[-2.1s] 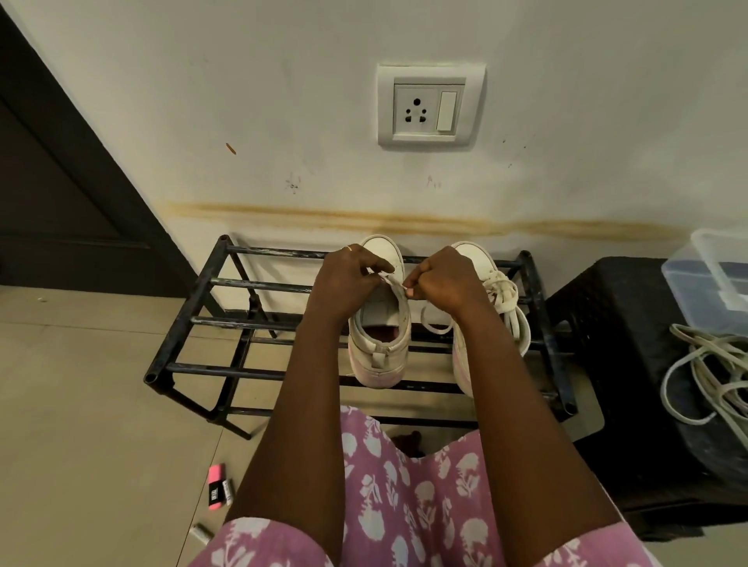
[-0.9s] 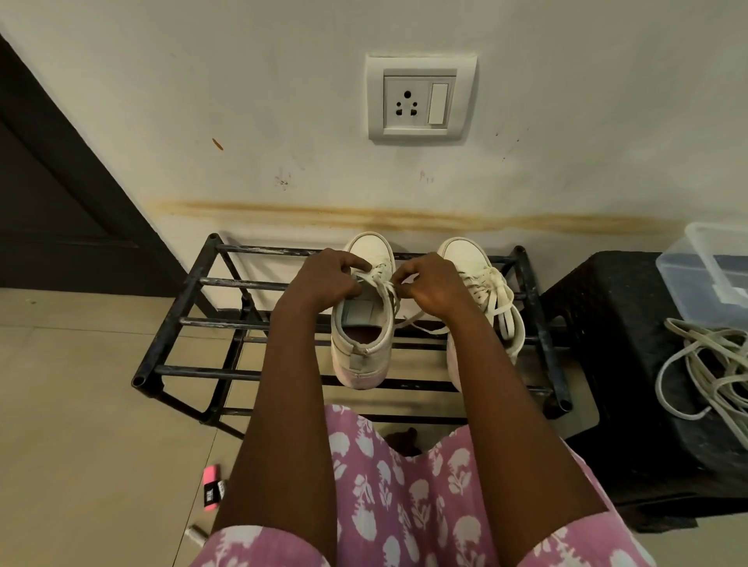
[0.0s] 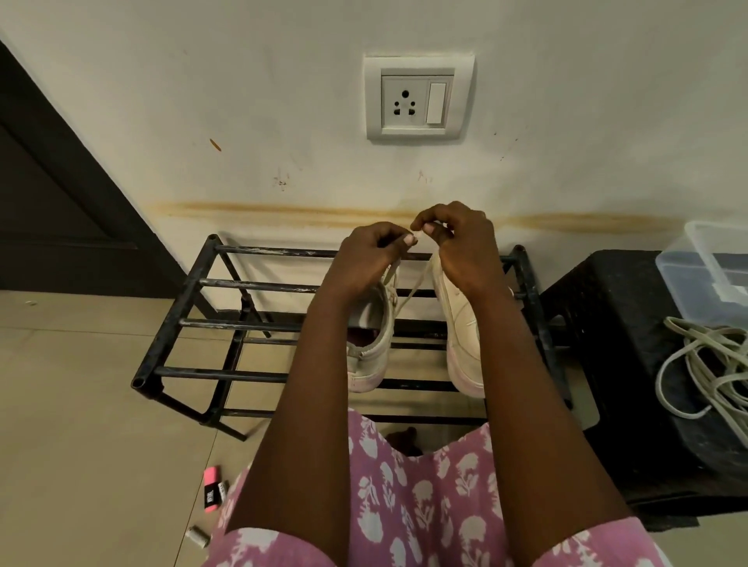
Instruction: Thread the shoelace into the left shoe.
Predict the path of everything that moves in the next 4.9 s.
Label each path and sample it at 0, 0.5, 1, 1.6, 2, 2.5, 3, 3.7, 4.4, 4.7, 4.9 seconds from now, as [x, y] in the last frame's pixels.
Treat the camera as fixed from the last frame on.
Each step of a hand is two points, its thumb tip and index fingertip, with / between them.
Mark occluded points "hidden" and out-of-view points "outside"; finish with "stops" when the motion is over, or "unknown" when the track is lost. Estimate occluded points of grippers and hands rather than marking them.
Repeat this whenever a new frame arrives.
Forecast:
white shoelace: [411, 248] [415, 248] [447, 236] [448, 242] [450, 234] [459, 239] [454, 226] [410, 295] [356, 285] [351, 284] [348, 283]
left hand: [411, 236]/[417, 241] [421, 243]/[424, 244] [413, 291]/[418, 282] [442, 271]/[439, 274] [460, 220]/[455, 224] [450, 288]/[436, 287] [452, 249]/[449, 266] [364, 282]/[350, 287] [338, 281]/[344, 291] stops
right hand: [426, 223]/[409, 227] [416, 225]/[411, 239] [480, 170]/[494, 167] [457, 188]/[482, 182] [440, 203]/[461, 196] [465, 179]/[492, 173] [450, 194]/[460, 181] [415, 216]/[412, 205] [361, 275]/[356, 278] [358, 273]/[358, 268] [358, 270]/[357, 268]

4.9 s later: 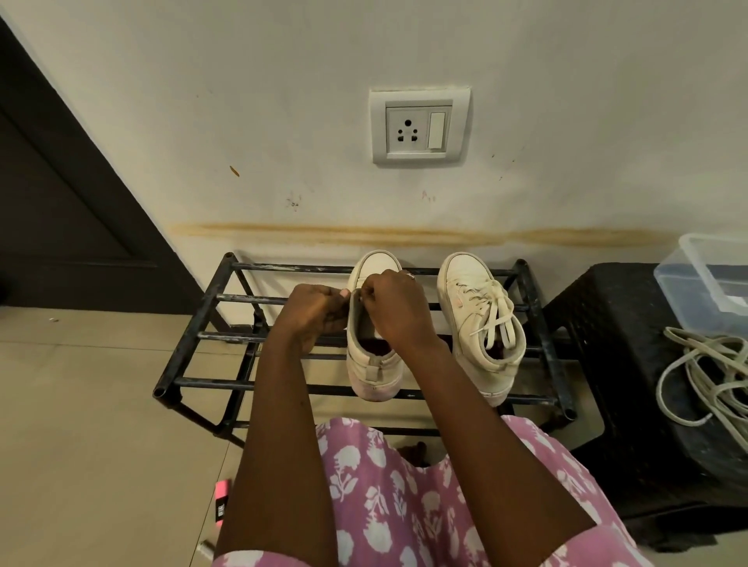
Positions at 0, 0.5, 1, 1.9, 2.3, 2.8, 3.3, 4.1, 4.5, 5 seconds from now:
white shoelace: [356, 296] [341, 283] [341, 288] [363, 293] [321, 280] [365, 291] [373, 294] [392, 290] [391, 294] [386, 290]
left hand: [348, 296]/[356, 300] [307, 272]/[317, 267] [327, 282]/[338, 286] [359, 293]/[364, 289] [264, 268]/[279, 255] [353, 292]/[359, 282] [355, 288]/[361, 290] [366, 301]/[382, 294] [376, 303]/[356, 307] [383, 294]/[363, 312]
right hand: [366, 284]/[365, 282] [393, 311]/[396, 279] [404, 308]/[423, 289] [397, 304]/[418, 295] [398, 307]/[418, 295] [380, 302]/[396, 290] [402, 301]/[394, 298] [413, 288]/[405, 288] [422, 308]/[407, 301] [402, 301]/[397, 304]

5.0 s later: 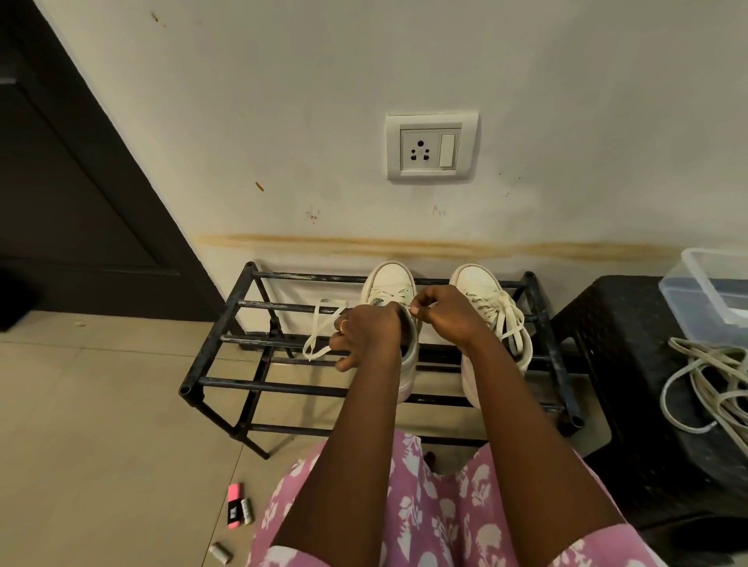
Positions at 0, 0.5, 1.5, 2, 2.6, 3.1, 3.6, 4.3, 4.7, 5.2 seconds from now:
white shoelace: [397, 298] [399, 299] [391, 300] [389, 299] [387, 301] [390, 299] [388, 296] [395, 119] outside outside
left hand: [395, 302]/[375, 319] [395, 307]/[367, 318] [371, 301]/[368, 300] [363, 308]/[365, 321] [343, 295]/[335, 297] [375, 297]/[374, 308] [361, 282]/[369, 287] outside outside outside
right hand: [412, 308]/[408, 311] [414, 303]/[407, 310] [410, 297]/[415, 323] [396, 304]/[401, 309] [411, 295]/[414, 296] [397, 301]/[407, 292] [405, 290]/[410, 286] outside outside unknown

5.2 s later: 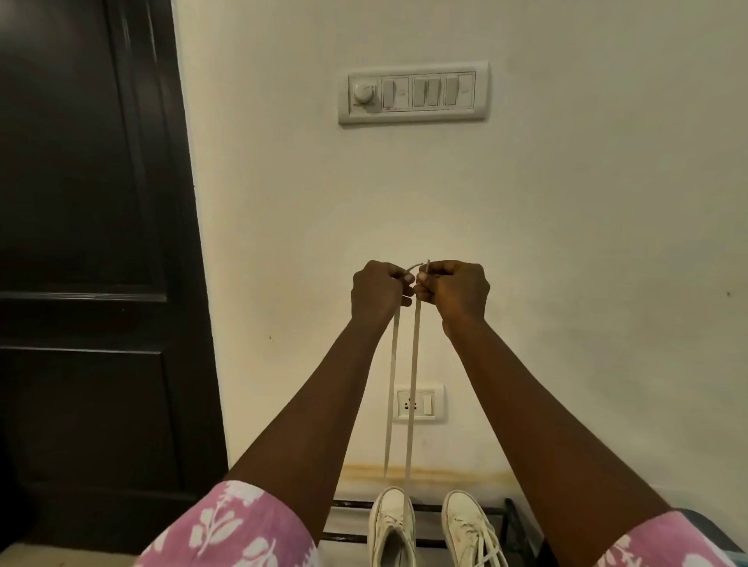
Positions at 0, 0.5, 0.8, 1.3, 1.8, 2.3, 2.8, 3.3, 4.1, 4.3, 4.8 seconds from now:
white shoelace: [404, 368] [408, 374] [402, 435] [393, 515] [396, 524] [394, 503] [396, 511] [393, 517] [396, 509] [374, 498] [378, 520]
left hand: [397, 284]/[412, 285] [408, 285]/[420, 285] [378, 329]/[387, 331] [358, 485]/[355, 490] [383, 516]/[380, 522] [391, 517]/[398, 523] [394, 503]/[398, 516] [392, 522]/[382, 505] [393, 498]/[403, 493] [347, 463]/[366, 471] [314, 496]/[308, 494]
right hand: [425, 279]/[423, 271] [427, 285]/[425, 275] [429, 354]/[420, 346] [416, 473]/[411, 466] [405, 523]/[407, 535] [380, 489]/[382, 484] [390, 495]/[399, 495] [401, 508]/[396, 504] [401, 520]/[394, 514] [399, 517]/[395, 520] [398, 516]/[397, 522]

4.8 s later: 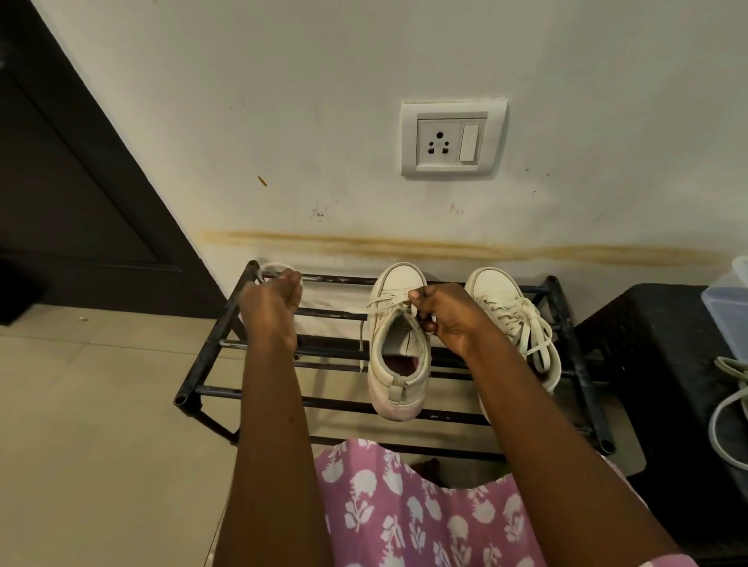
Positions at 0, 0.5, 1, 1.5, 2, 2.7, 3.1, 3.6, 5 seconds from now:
white shoelace: [381, 302] [398, 301] [397, 312] [407, 298] [412, 288] [411, 284] [408, 286] [402, 286] [408, 301]
left hand: [289, 274]/[284, 271] [386, 295]/[390, 288] [356, 321]/[368, 321] [384, 264]/[398, 277] [421, 286]/[431, 285] [409, 278]/[419, 293] [408, 280]/[416, 297] [403, 278]/[410, 280] [407, 295]/[411, 274]
right hand: [409, 297]/[407, 304] [410, 292]/[404, 290] [428, 306]/[423, 307] [430, 284]/[425, 285] [408, 270]/[406, 271] [420, 287]/[421, 280] [416, 288]/[415, 285] [410, 280]/[415, 270] [410, 306]/[401, 291]

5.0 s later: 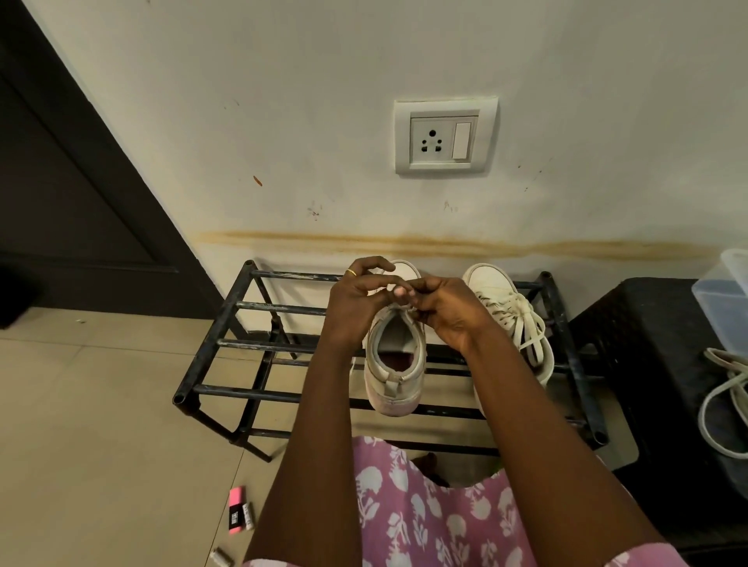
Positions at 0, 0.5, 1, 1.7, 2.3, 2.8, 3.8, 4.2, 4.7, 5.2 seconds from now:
white shoelace: [403, 298] [402, 304] [401, 308] [382, 319] [399, 299] [401, 291] [413, 278] [408, 275] [405, 272] [400, 282]
left hand: [402, 291]/[406, 271] [372, 293]/[383, 305] [368, 312]/[379, 325] [369, 326]/[378, 313] [361, 288]/[364, 302] [354, 245]/[373, 261] [426, 273]/[432, 262] [413, 262]/[418, 282] [401, 260]/[413, 267] [403, 267]/[384, 225]
right hand: [406, 303]/[396, 288] [441, 291]/[428, 287] [440, 289]/[432, 287] [390, 301]/[402, 304] [436, 266]/[439, 247] [454, 255]/[452, 251] [420, 251]/[410, 241] [417, 272]/[413, 255] [423, 269]/[430, 258] [405, 284]/[410, 277]

